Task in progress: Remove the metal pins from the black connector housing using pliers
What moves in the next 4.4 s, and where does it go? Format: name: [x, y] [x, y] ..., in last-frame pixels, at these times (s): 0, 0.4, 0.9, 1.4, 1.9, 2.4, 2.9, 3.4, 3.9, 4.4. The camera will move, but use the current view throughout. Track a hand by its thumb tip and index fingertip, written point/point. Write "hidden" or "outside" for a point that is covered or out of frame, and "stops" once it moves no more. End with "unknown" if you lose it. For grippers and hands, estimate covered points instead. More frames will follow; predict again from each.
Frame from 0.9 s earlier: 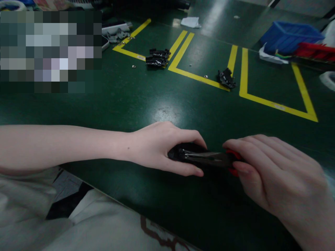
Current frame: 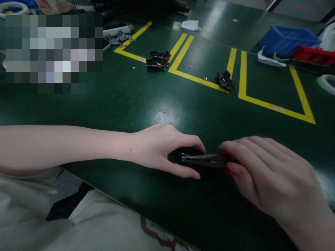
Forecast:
black connector housing: [185, 157] [186, 157] [187, 151] [190, 149] [186, 157] [186, 153] [185, 144] [192, 131] [199, 138] [197, 143]
red-handled needle-nose pliers: [223, 162] [225, 161] [229, 159] [230, 157] [220, 162] [246, 157] [289, 138] [264, 135] [247, 138] [245, 142]
left hand: [198, 180]/[201, 156] [198, 179]/[201, 155] [193, 171]/[209, 145] [193, 168]/[211, 139] [191, 175]/[209, 156] [194, 172]/[200, 156] [194, 159]/[211, 148] [197, 155]/[213, 122] [190, 171]/[209, 139] [190, 179]/[208, 146]
right hand: [224, 160]/[220, 153] [228, 159]/[221, 153] [233, 156]/[225, 151] [233, 154]/[226, 150] [220, 159]/[216, 153] [246, 165]/[234, 143] [235, 136]/[267, 112] [227, 135]/[239, 121] [225, 142]/[241, 121] [224, 145]/[237, 126]

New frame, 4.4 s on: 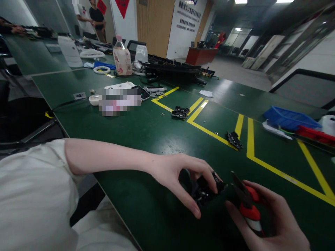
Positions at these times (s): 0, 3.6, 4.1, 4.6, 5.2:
black connector housing: [205, 189] [188, 191] [188, 190] [189, 191] [188, 188]
red-handled needle-nose pliers: [249, 203] hidden hidden hidden [243, 224]
left hand: [197, 221]/[214, 195] [187, 234]/[217, 183] [187, 234]/[217, 183] [189, 231]/[217, 183] [197, 226]/[214, 180]

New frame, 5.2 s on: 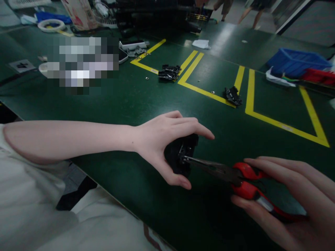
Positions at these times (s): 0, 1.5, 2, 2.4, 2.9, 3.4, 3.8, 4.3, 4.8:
black connector housing: [181, 155] [181, 150] [181, 143] [181, 142] [181, 147] [181, 148] [184, 163] [187, 174] [186, 173]
red-handled needle-nose pliers: [242, 178] hidden hidden hidden [227, 165] [238, 164] [245, 179] [230, 180] [227, 181]
left hand: [192, 191]/[212, 142] [182, 185]/[197, 143] [183, 177]/[197, 138] [184, 179]/[198, 139] [182, 181]/[201, 141] [184, 181]/[205, 144] [191, 198]/[209, 158] [188, 210]/[218, 167] [186, 209]/[218, 164]

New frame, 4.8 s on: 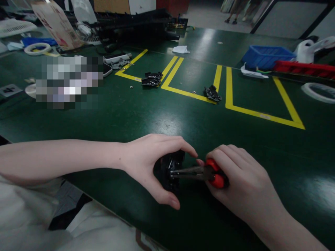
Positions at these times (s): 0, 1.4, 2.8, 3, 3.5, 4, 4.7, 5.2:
black connector housing: [169, 171] [170, 165] [173, 160] [172, 159] [171, 161] stops
red-handled needle-nose pliers: [210, 174] [216, 172] [211, 169] [212, 168] [215, 169] [217, 170] stops
left hand: [171, 205]/[197, 158] [181, 199]/[184, 156] [186, 187]/[185, 152] [185, 187]/[187, 150] [186, 188]/[187, 151] [185, 188]/[186, 152] [183, 189]/[187, 151] [180, 192]/[187, 154]
right hand: [206, 164]/[209, 168] [212, 168]/[214, 172] [209, 168]/[208, 168] [208, 167]/[207, 166] [208, 167]/[210, 167] [209, 168]/[211, 167] [213, 169]/[215, 170] [213, 171]/[214, 171]

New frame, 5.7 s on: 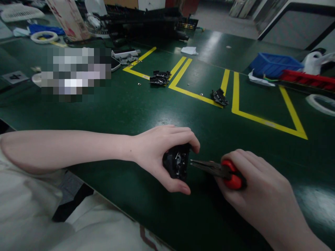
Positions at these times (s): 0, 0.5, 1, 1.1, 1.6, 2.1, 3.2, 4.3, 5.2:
red-handled needle-nose pliers: [228, 173] [224, 176] [223, 176] [222, 175] [224, 176] [220, 178] [224, 178] [223, 176] [222, 172]
left hand: [185, 195]/[195, 155] [188, 196]/[194, 157] [188, 197]/[195, 157] [188, 197]/[194, 158] [189, 197]/[195, 158] [189, 198]/[194, 158] [189, 191]/[193, 157] [180, 198]/[190, 162] [180, 190]/[197, 159]
right hand: [219, 171]/[222, 171] [217, 173]/[220, 174] [217, 173]/[219, 172] [216, 173]/[218, 173] [216, 173]/[217, 173] [214, 175]/[216, 175] [219, 176]/[220, 176] [216, 172]/[215, 174] [213, 165]/[217, 169]

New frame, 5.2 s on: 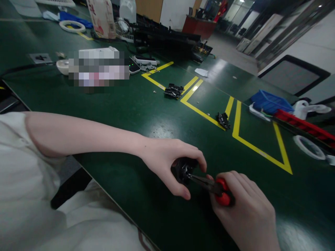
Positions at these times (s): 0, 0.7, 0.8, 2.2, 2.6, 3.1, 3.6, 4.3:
black connector housing: [183, 171] [182, 178] [182, 179] [184, 162] [188, 148] [198, 141] [207, 139] [211, 160]
red-handled needle-nose pliers: [220, 190] [222, 190] [220, 189] [275, 184] [281, 193] [238, 181] [256, 183] [253, 185]
left hand: [186, 201]/[203, 174] [185, 209]/[204, 178] [186, 210]/[203, 179] [188, 187]/[192, 160] [197, 169]/[191, 147] [209, 157]/[203, 140] [212, 148]/[214, 137] [222, 182]/[214, 159]
right hand: [212, 182]/[216, 187] [210, 183]/[214, 185] [209, 183]/[213, 185] [271, 175]/[260, 165] [256, 173]/[260, 163] [230, 179]/[242, 169] [241, 178]/[248, 164] [239, 190]/[248, 170]

